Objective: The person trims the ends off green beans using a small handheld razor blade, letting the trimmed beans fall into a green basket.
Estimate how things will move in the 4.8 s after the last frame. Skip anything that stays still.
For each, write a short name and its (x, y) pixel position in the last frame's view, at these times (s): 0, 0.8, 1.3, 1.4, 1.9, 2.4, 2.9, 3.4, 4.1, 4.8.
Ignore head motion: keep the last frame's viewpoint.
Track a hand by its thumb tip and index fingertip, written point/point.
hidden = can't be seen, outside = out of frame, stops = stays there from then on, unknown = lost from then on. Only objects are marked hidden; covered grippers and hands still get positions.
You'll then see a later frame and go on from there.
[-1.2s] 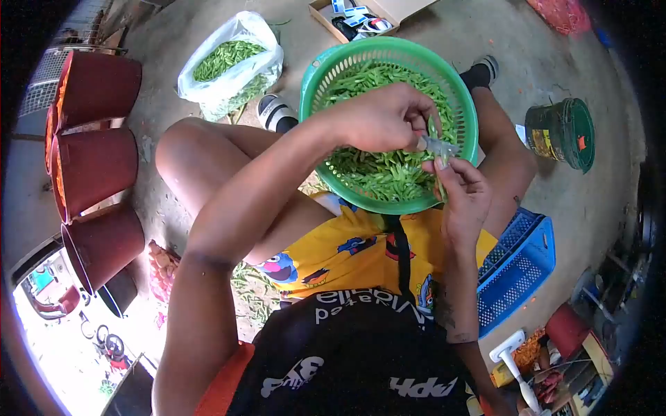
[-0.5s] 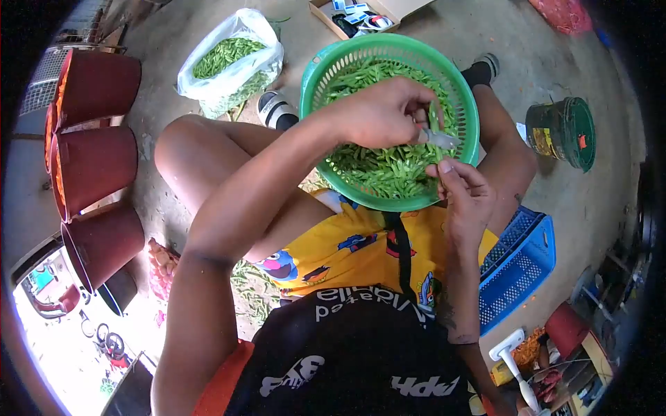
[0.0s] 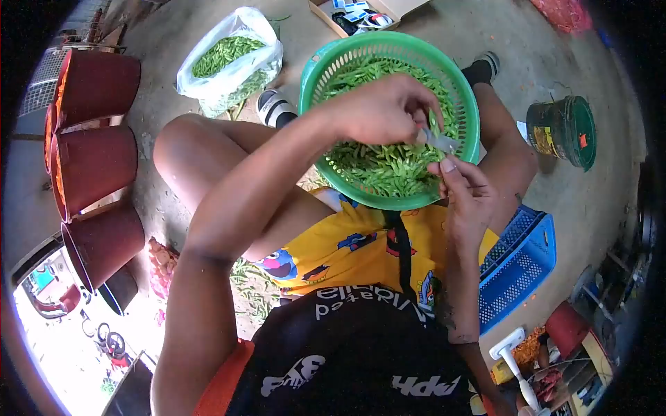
small metal razor blade: (441, 142) (433, 119) (441, 137) (441, 146) (443, 152) (445, 138) (451, 164) (447, 143) (395, 83) (398, 49)
left hand: (419, 141)/(435, 130) (414, 121)/(426, 112) (421, 140)/(434, 130) (419, 146)/(433, 136) (419, 147)/(436, 137) (417, 140)/(433, 130) (424, 155)/(441, 148) (416, 146)/(437, 136) (374, 85)/(383, 74) (379, 57)/(381, 45)

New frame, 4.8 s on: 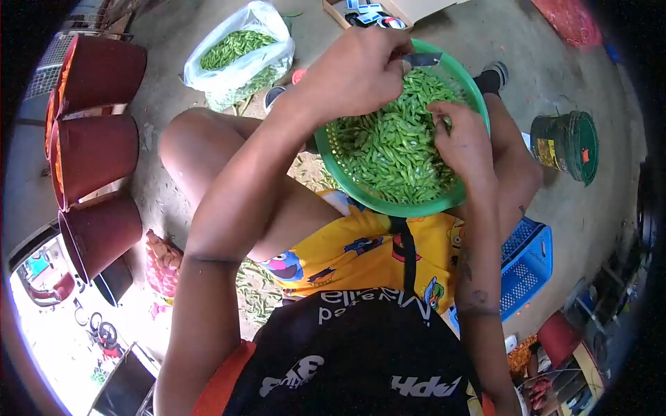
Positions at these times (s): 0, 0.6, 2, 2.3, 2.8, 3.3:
small metal razor blade: (423, 59) (422, 60) (448, 134) (451, 140) (440, 118) (447, 144)
left hand: (403, 65)/(405, 53) (404, 69)/(408, 54) (424, 133)/(440, 127) (424, 137)/(441, 130) (417, 116)/(431, 109) (421, 136)/(439, 134)
right hand: (437, 124)/(434, 116) (420, 132)/(419, 120) (447, 160)/(451, 143) (445, 186)/(437, 176) (452, 196)/(445, 188) (452, 195)/(445, 186)

